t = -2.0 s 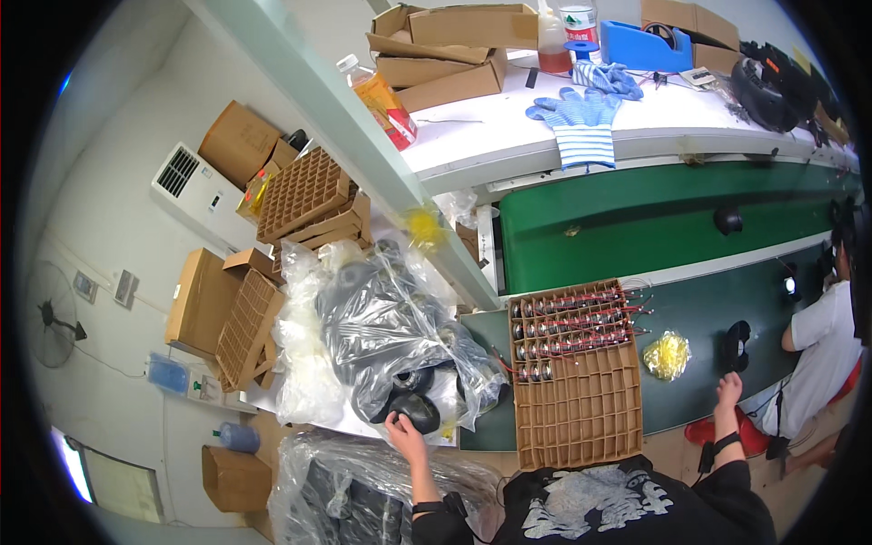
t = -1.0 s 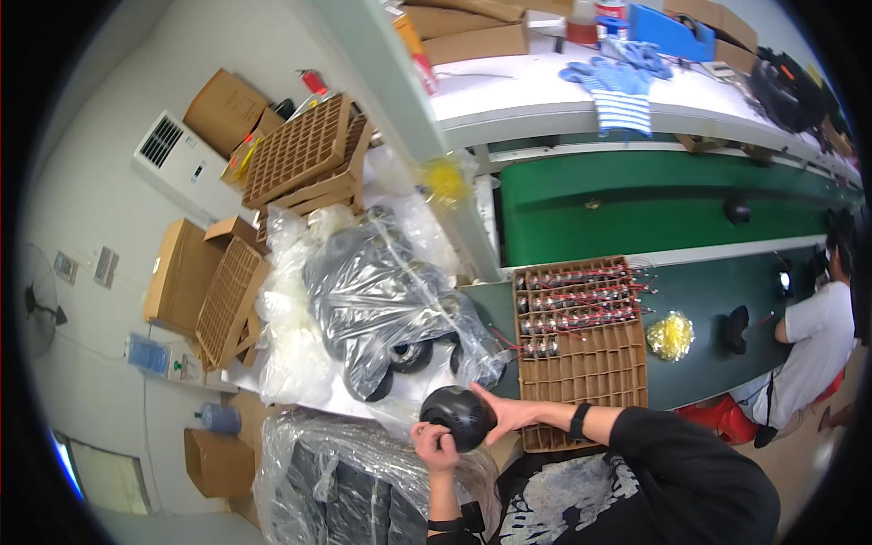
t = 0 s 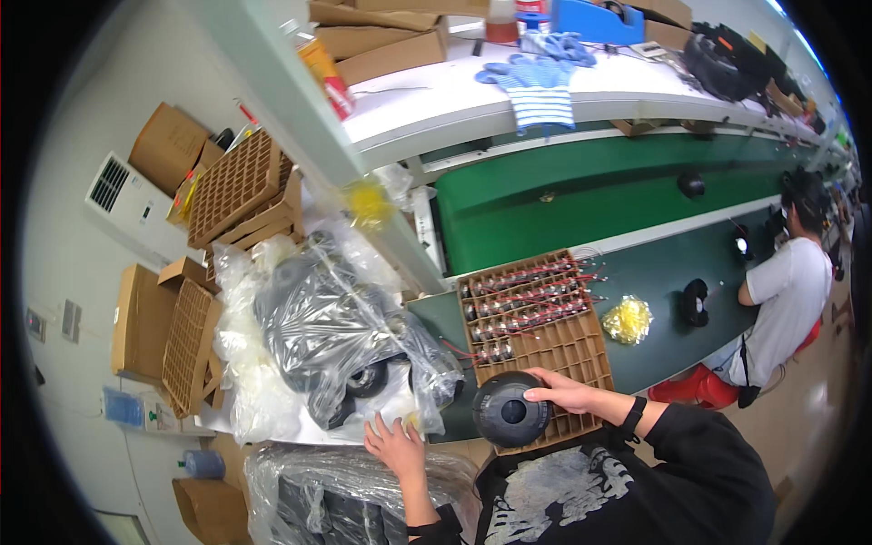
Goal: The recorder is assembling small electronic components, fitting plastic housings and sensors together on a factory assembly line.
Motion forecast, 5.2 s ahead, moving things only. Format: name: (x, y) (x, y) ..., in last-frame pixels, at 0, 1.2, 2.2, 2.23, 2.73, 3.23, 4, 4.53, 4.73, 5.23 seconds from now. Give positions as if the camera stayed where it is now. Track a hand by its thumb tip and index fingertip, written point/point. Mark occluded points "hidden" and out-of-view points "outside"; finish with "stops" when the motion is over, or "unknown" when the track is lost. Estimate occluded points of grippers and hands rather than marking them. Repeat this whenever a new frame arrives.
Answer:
black plastic housing base half: (511, 410) (608, 356) (642, 402) (638, 403) (601, 408) (534, 421) (545, 389) (584, 365) (623, 328) (615, 209)
black housing half with grille: hidden (548, 347) (563, 396) (561, 393) (576, 304) (554, 372) (568, 366) stops
left hand: (404, 426)/(391, 420) (532, 367)/(514, 349) (518, 380)/(524, 364) (513, 377)/(523, 365) (498, 407)/(512, 420) (440, 392)/(461, 407) (436, 371)/(457, 383) (488, 356)/(507, 365) (501, 347)/(526, 336) (490, 398)/(504, 390)
right hand: (526, 394)/(517, 377) (563, 394)/(568, 384) (583, 424)/(544, 361) (582, 422)/(541, 359) (599, 293)/(572, 294) (552, 394)/(551, 344) (630, 313)/(638, 305) (602, 349)/(604, 310) (581, 386)/(566, 325) (596, 220)/(616, 217)

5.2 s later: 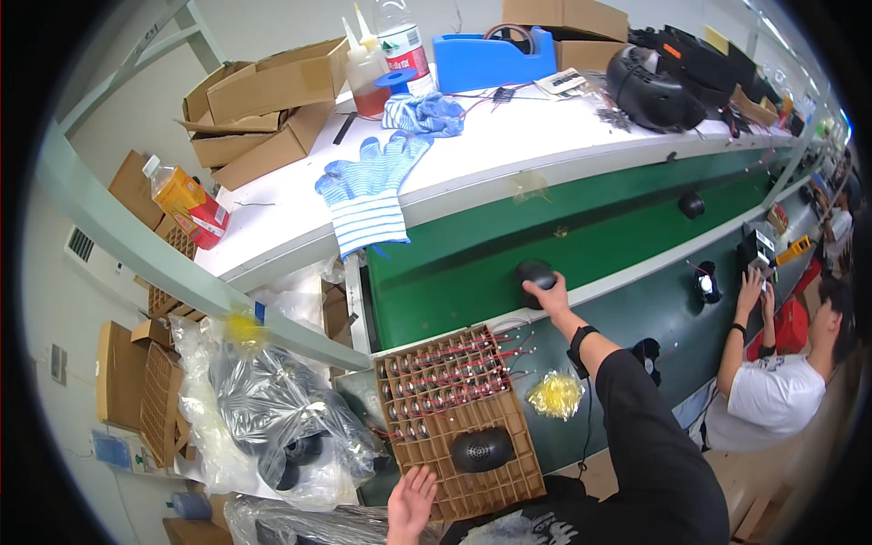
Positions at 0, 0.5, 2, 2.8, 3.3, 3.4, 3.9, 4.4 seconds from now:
black plastic housing base half: (535, 279) (629, 253) stops
black housing half with grille: (481, 450) (481, 450) (380, 509) (394, 501) (403, 491) (400, 491) (424, 481) (439, 486)
small speaker with red wires: hidden hidden (423, 426) (466, 437) (460, 442) (456, 446) (404, 506) (422, 504)
left hand: (401, 477)/(418, 469) (397, 482)/(410, 477) (345, 510)/(378, 491) (362, 498)/(400, 483) (362, 485)/(413, 471) (360, 486)/(410, 470) (381, 479)/(429, 464) (395, 479)/(445, 467)
right hand: (525, 284)/(554, 272) (497, 391)/(498, 373) (434, 428)/(434, 421) (510, 429)/(513, 427) (468, 448)/(460, 434) (465, 453)/(457, 437) (428, 514)/(422, 501) (437, 512)/(437, 497)

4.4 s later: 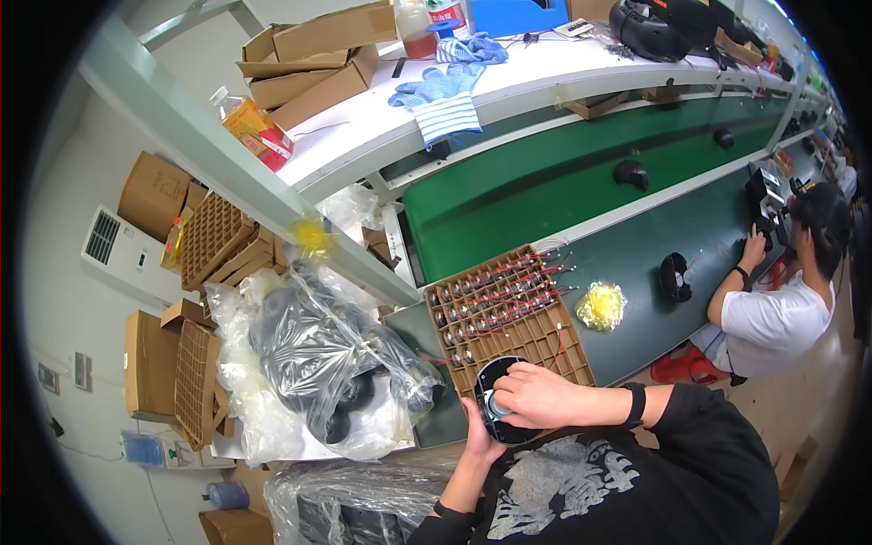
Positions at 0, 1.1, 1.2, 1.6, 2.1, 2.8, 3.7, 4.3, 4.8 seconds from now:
black housing half with grille: (504, 399) (521, 414) (529, 406) (557, 392) (641, 260) (649, 268) stops
small speaker with red wires: (497, 403) (522, 401) (530, 399) (558, 385) (644, 256) (653, 269) stops
black plastic housing base half: hidden hidden hidden hidden hidden hidden (397, 388) (373, 408) (369, 411)
clear plastic bag of housings: (327, 347) (327, 347) (327, 347) (327, 347) (327, 347) (321, 345) (313, 342) stops
left hand: (460, 397)/(506, 382) (482, 380)/(522, 373) (494, 377)/(530, 378) (529, 358)/(559, 374) (376, 397)/(374, 393) (406, 400)/(410, 393) (418, 407)/(418, 395) (405, 419)/(381, 414) (397, 422)/(374, 415)
right hand: (508, 419)/(507, 402) (525, 377)/(526, 363) (547, 350)/(547, 332) (579, 367)/(568, 355) (662, 275)/(661, 270) (657, 292)/(656, 295) (416, 394)/(400, 387) (433, 397)/(427, 396) (431, 398)/(427, 397)

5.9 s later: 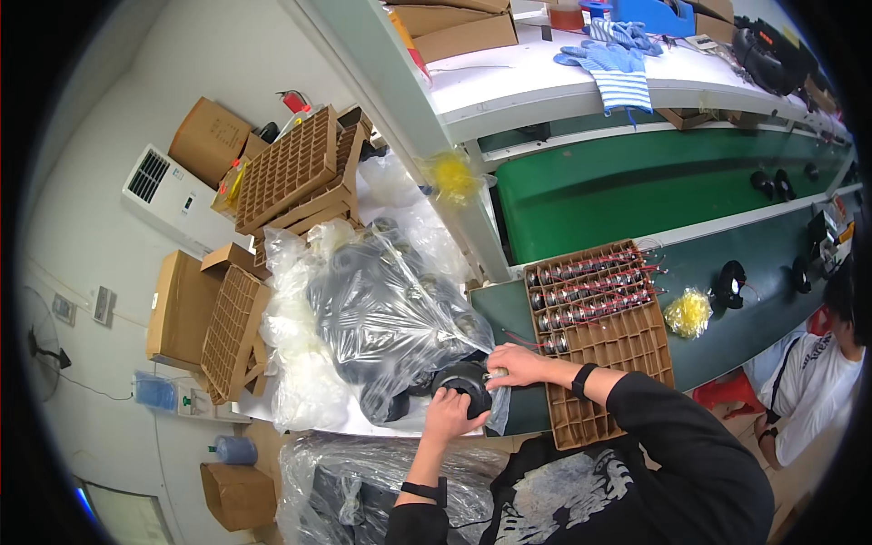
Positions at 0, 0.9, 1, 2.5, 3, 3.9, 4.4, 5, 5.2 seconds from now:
black plastic housing base half: (462, 387) (355, 407) (350, 410) (595, 403) (626, 414) (553, 398) (576, 385) (582, 383) (550, 380)
black housing half with grille: hidden hidden hidden (604, 375) (650, 347) (626, 328) (646, 349) stops
left hand: (486, 412)/(464, 407) (333, 433)/(341, 408) (326, 438)/(333, 410) (595, 400)/(572, 403) (576, 370)/(601, 384) (504, 379)/(524, 391) (532, 356)/(553, 370) (538, 351)/(562, 364) (502, 356)/(529, 361)
right hand: (490, 384)/(497, 374) (529, 389)/(526, 383) (530, 388)/(527, 382) (704, 308)/(709, 302) (666, 368)/(644, 325) (625, 349)/(637, 315) (632, 369)/(626, 352) (641, 363)/(639, 359) (686, 324)/(686, 327)

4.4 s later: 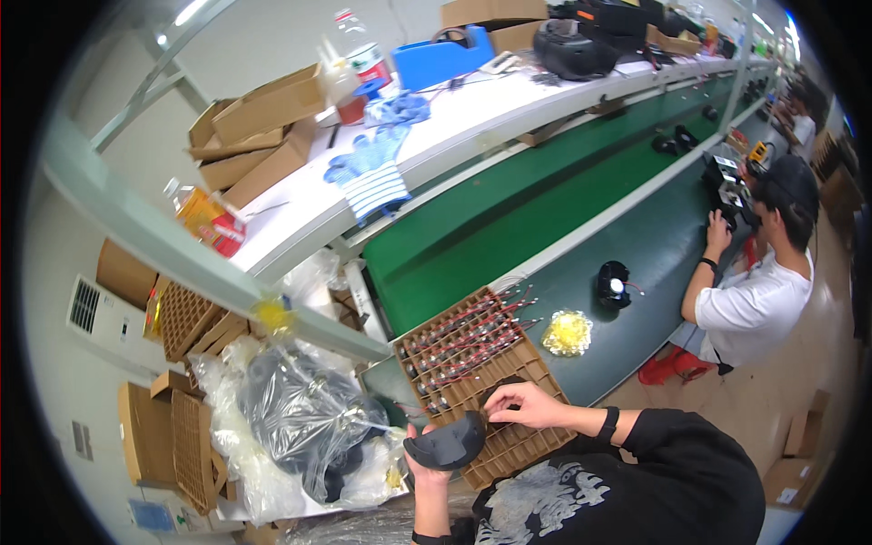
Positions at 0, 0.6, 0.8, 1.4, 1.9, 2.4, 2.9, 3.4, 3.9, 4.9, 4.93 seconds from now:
black plastic housing base half: (447, 443) (459, 437) (425, 442) (461, 420) (481, 386) (511, 221) (525, 230) stops
black housing half with grille: (510, 390) (510, 390) (510, 390) (510, 390) (510, 390) (510, 390) (509, 393) (440, 443) (420, 469) (426, 481) (427, 480)
left hand: (406, 426)/(424, 435) (410, 421)/(429, 428) (377, 434)/(397, 434) (413, 412)/(430, 411) (444, 398)/(466, 377) (461, 448)/(455, 444) (519, 420)/(499, 380) (421, 448)/(450, 429) (416, 489)/(429, 460) (419, 494)/(429, 469) (418, 493)/(428, 468)
right hand: (493, 419)/(484, 404) (497, 412)/(496, 409) (546, 357)/(547, 360) (565, 321)/(576, 294) (502, 408)/(474, 366) (513, 235)/(522, 209) (506, 378)/(497, 362) (462, 413)/(458, 404) (460, 474)/(422, 459) (447, 401)/(445, 398) (447, 401)/(445, 398)

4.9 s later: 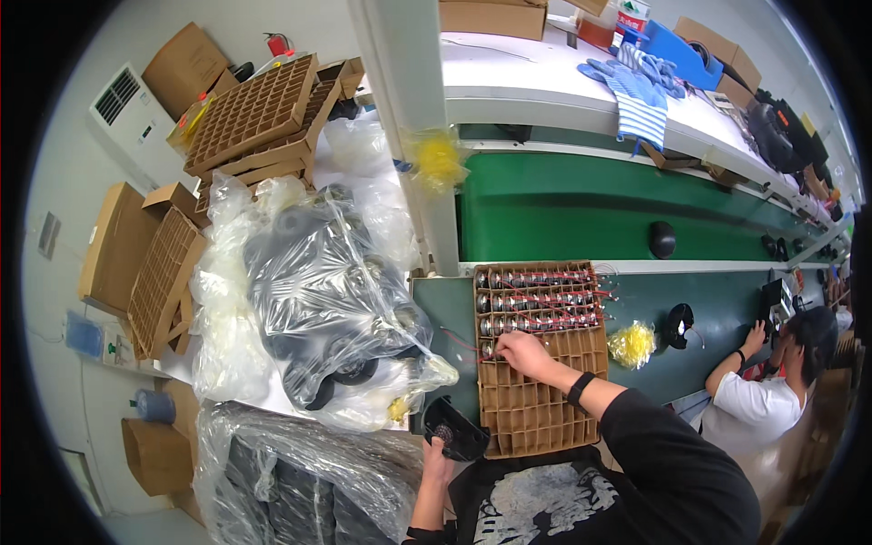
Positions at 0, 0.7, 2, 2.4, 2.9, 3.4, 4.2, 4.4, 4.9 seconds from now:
black housing half with grille: (455, 431) (478, 418) (524, 414) (537, 419) (540, 423) (544, 423) (605, 394) (651, 340) (678, 347)
small speaker with red wires: (499, 350) (539, 390) (591, 404) (560, 427) (559, 424) (565, 425) (606, 390) (648, 336) (682, 348)
left hand: (432, 440)/(442, 413) (455, 422)/(469, 402) (491, 402)/(511, 394) (505, 409)/(529, 401) (503, 407)/(532, 402) (505, 404)/(532, 400) (556, 381)/(566, 383) (478, 371)/(481, 365) (394, 365)/(374, 344)
right hand: (502, 352)/(502, 348) (594, 370)/(611, 349) (577, 423)/(575, 392) (551, 441)/(541, 416) (549, 439)/(542, 411) (552, 438)/(546, 412) (619, 368)/(611, 358) (665, 342)/(664, 335) (681, 361)/(674, 362)

